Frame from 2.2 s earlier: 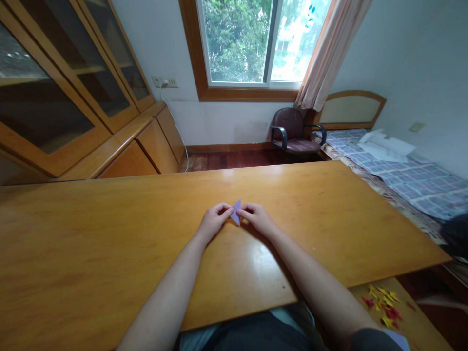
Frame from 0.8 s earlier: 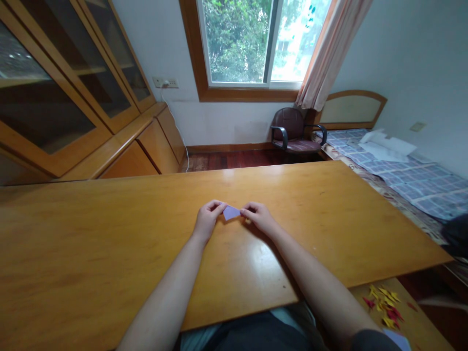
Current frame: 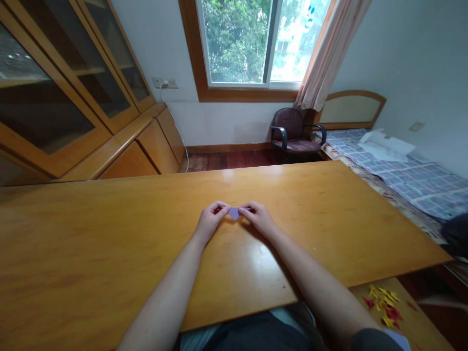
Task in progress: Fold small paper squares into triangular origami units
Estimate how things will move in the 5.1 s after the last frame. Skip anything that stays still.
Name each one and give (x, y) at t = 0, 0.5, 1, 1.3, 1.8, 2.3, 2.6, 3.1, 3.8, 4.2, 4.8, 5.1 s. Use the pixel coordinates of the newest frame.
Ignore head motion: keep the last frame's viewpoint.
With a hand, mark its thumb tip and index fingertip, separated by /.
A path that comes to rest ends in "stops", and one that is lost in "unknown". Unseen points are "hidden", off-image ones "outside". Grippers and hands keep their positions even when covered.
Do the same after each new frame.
left hand: (230, 208)/(229, 210) (234, 211)/(234, 215) (225, 206)/(226, 209) (223, 203)/(223, 204) (235, 213)/(235, 216) (235, 213)/(233, 217) (231, 210)/(230, 214) (234, 213)/(234, 216) (220, 203)/(221, 205) (236, 213)/(235, 217) (234, 213)/(233, 217) (230, 210)/(230, 214)
right hand: (239, 210)/(239, 213) (239, 213)/(239, 215) (244, 208)/(243, 211) (244, 208)/(243, 211) (239, 213)/(237, 214) (243, 211)/(242, 214) (253, 205)/(251, 207) (240, 213)/(239, 215) (247, 207)/(246, 209) (242, 213)/(241, 215) (245, 212)/(243, 214) (253, 203)/(251, 206)

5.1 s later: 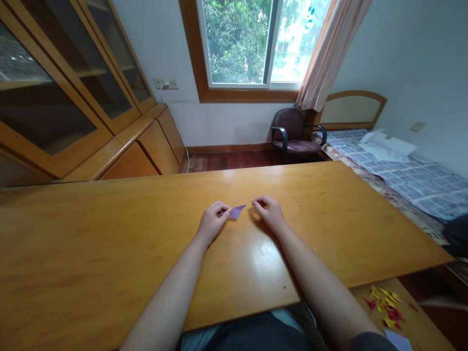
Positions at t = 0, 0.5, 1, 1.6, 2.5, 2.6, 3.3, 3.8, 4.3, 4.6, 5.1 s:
purple origami paper: (235, 212) (237, 214) (244, 206) (240, 212) (240, 216) (240, 216) (235, 211) (233, 214) (232, 211) stops
left hand: (231, 210)/(231, 215) (233, 211)/(233, 216) (221, 203)/(222, 204) (239, 218)/(241, 207) (238, 216)/(241, 213) (237, 215)/(240, 213) (231, 209)/(233, 210) (231, 209)/(231, 210) (229, 207)/(226, 199) (229, 207)/(228, 199) (230, 212)/(234, 202)
right hand: (253, 203)/(252, 206) (243, 211)/(243, 213) (251, 202)/(251, 207) (246, 208)/(246, 212) (243, 212)/(243, 215) (244, 210)/(244, 215) (242, 215)/(242, 220) (242, 218)/(244, 223) (244, 213)/(240, 205) (246, 214)/(237, 212) (243, 210)/(241, 211)

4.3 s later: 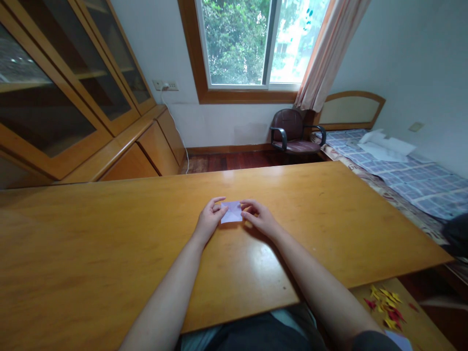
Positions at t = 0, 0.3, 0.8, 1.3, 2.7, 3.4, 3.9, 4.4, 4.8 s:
left hand: (228, 208)/(226, 200) (229, 208)/(227, 200) (230, 213)/(233, 203) (236, 216)/(237, 210) (235, 214)/(238, 213) (236, 215)/(236, 218) (233, 213)/(234, 216) stops
right hand: (243, 214)/(240, 206) (245, 215)/(236, 213) (243, 211)/(240, 212) (241, 214)/(243, 214) (245, 208)/(243, 208) (240, 213)/(240, 215) (244, 210)/(243, 213) (240, 213)/(240, 215) (242, 211)/(244, 217)

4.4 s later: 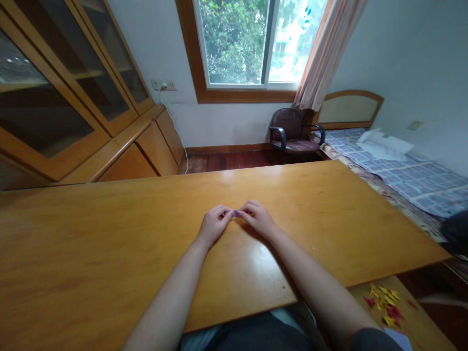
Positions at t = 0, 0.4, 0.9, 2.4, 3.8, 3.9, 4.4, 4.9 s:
left hand: (232, 212)/(234, 216) (231, 211)/(231, 217) (225, 207)/(227, 208) (234, 214)/(234, 218) (229, 211)/(230, 202) (230, 211)/(231, 202) (230, 216)/(235, 212) (234, 215)/(234, 215)
right hand: (240, 213)/(240, 215) (241, 211)/(244, 216) (248, 204)/(250, 210) (241, 211)/(239, 213) (246, 216)/(236, 215) (246, 216)/(237, 215) (247, 213)/(240, 211) (241, 213)/(240, 215)

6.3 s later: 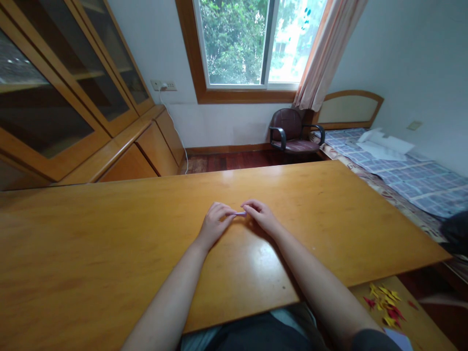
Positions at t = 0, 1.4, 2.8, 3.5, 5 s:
left hand: (235, 216)/(237, 216) (230, 211)/(231, 214) (225, 206)/(226, 206) (237, 219)/(238, 208) (225, 209)/(228, 200)

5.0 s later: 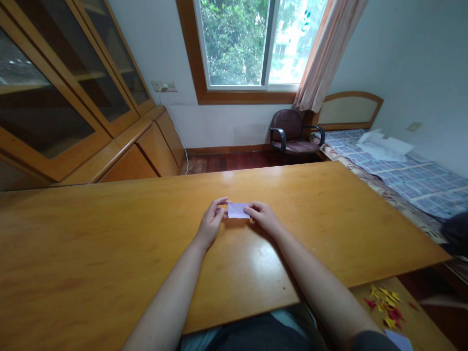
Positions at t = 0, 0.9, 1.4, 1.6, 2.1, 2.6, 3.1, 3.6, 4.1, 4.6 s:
left hand: (225, 209)/(228, 200) (229, 209)/(226, 201) (232, 213)/(232, 207) (232, 212)/(230, 206) (231, 211)/(229, 208) (232, 212)/(231, 209) (232, 213)/(233, 211) (232, 212)/(233, 212) (234, 213)/(236, 214) (234, 214)/(235, 216)
right hand: (245, 209)/(247, 215) (241, 215)/(242, 201) (244, 211)/(246, 200) (241, 214)/(241, 203) (242, 211)/(240, 207) (241, 211)/(239, 211) (240, 214)/(238, 214) stops

